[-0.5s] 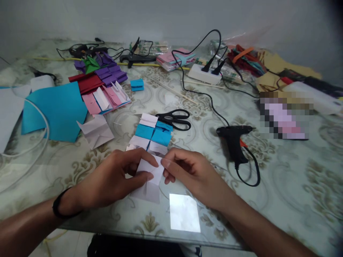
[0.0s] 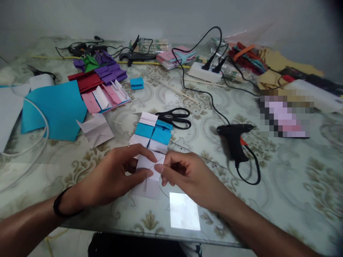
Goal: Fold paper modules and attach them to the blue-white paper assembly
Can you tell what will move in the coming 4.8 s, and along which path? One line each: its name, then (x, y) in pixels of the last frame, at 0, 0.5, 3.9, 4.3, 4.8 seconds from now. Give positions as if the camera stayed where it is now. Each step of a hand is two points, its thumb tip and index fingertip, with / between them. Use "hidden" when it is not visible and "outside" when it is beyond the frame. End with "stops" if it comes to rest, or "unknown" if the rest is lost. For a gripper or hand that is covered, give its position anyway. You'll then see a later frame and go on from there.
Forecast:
white folded paper module: (150, 173) (150, 172) (141, 156) (146, 163) (145, 165)
left hand: (150, 170)/(153, 166) (151, 167)/(152, 163) (140, 155)/(146, 151) (143, 160)/(149, 163) (145, 162)/(150, 165)

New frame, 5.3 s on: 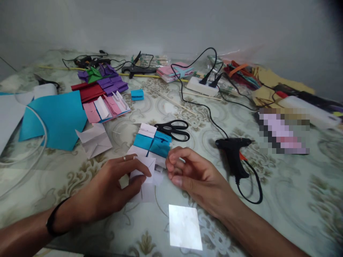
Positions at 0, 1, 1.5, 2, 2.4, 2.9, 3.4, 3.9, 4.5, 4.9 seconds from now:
white folded paper module: (144, 179) (144, 180) (145, 184) (146, 186) (147, 187) (147, 185) stops
left hand: (143, 176)/(148, 180) (144, 177)/(150, 181) (145, 178)/(154, 162) (147, 181)/(154, 164) (149, 183)/(154, 165) (148, 180)/(155, 164) (147, 178)/(153, 160) (149, 178)/(153, 161) (147, 179)/(153, 162) (147, 180)/(153, 162)
right hand: (171, 180)/(172, 160) (168, 176)/(167, 165) (168, 175)/(165, 166) (170, 168)/(163, 169) (162, 173)/(165, 178) (169, 165)/(166, 178) (172, 167)/(158, 154) (165, 184)/(170, 141) (220, 144)/(173, 150) (222, 144)/(184, 170)

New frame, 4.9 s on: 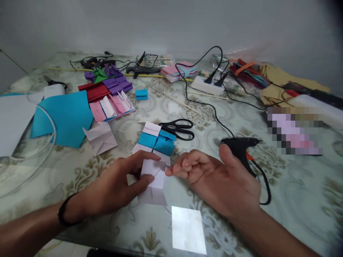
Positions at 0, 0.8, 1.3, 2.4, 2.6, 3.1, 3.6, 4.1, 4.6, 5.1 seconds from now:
white folded paper module: (153, 181) (152, 181) (153, 178) (152, 172) (154, 176) (154, 180) (157, 186) (156, 187) (156, 188) (156, 184)
left hand: (152, 177)/(158, 160) (152, 176)/(158, 160) (150, 175)/(157, 159) (147, 167)/(154, 153) (148, 167)/(155, 154) (155, 182)/(159, 160) (156, 189)/(165, 166) (154, 187)/(164, 170) (153, 187)/(163, 171) (156, 184)/(160, 164)
right hand: (229, 140)/(191, 166) (214, 138)/(178, 151) (221, 149)/(182, 134) (177, 169)/(165, 163) (167, 179)/(154, 178) (162, 181)/(162, 168) (162, 180)/(164, 182) (161, 181)/(165, 186) (160, 182)/(163, 185) (163, 175)/(175, 189)

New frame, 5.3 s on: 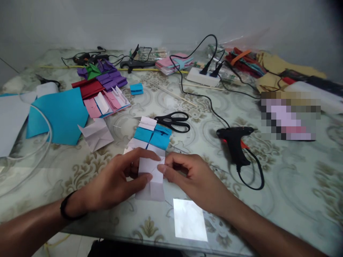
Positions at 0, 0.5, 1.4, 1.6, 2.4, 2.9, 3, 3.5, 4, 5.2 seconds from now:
white folded paper module: (151, 177) (152, 182) (151, 174) (151, 169) (150, 181) (158, 169) (156, 166) (156, 170) (158, 175) (156, 178)
left hand: (151, 176)/(156, 165) (150, 181)/(155, 185) (150, 172)/(151, 177) (150, 169)/(150, 174) (147, 180)/(156, 185) (154, 186)/(162, 164) (150, 175)/(158, 162) (148, 169)/(156, 168) (145, 170)/(150, 166) (151, 166)/(137, 172)
right hand: (158, 166)/(169, 180) (158, 163)/(170, 180) (155, 170)/(173, 181) (157, 168)/(173, 179) (155, 170)/(174, 184) (167, 152)/(173, 171) (168, 153)/(169, 157) (163, 170)/(162, 161) (164, 174)/(165, 168) (158, 166)/(174, 172)

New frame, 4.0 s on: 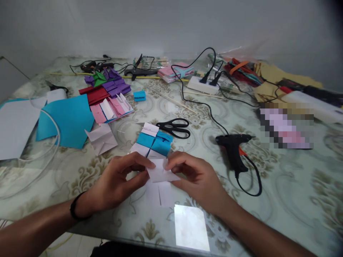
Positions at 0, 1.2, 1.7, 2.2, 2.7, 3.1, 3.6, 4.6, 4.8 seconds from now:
left hand: (148, 173)/(153, 170) (154, 170)/(141, 175) (154, 169)/(140, 174) (157, 177)/(156, 174) (149, 177)/(151, 177) (156, 175)/(149, 178) (157, 171)/(142, 172) (157, 174)/(154, 166) (157, 172)/(154, 168)
right hand: (166, 178)/(167, 172) (160, 171)/(175, 176) (159, 172)/(173, 175) (160, 173)/(168, 174) (158, 176)/(166, 175) (158, 174)/(173, 178) (159, 170)/(166, 157) (160, 171)/(161, 161) (156, 170)/(163, 179)

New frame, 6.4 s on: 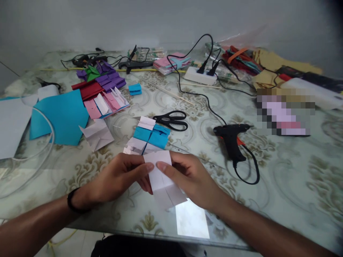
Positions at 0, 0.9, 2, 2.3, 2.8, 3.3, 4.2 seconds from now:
white folded paper module: (163, 178) (158, 179) (153, 184) (152, 194) (151, 162) (150, 161) (153, 166)
left hand: (158, 165)/(153, 189) (149, 161)/(144, 185) (149, 170)/(137, 190) (154, 177)/(145, 193) (146, 156)/(140, 177) (149, 160)/(139, 169) (152, 165)/(148, 176)
right hand: (155, 163)/(163, 176) (161, 157)/(171, 181) (155, 166)/(159, 184) (151, 174)/(165, 195) (152, 175)/(160, 159) (161, 171)/(155, 160) (164, 166)/(157, 164)

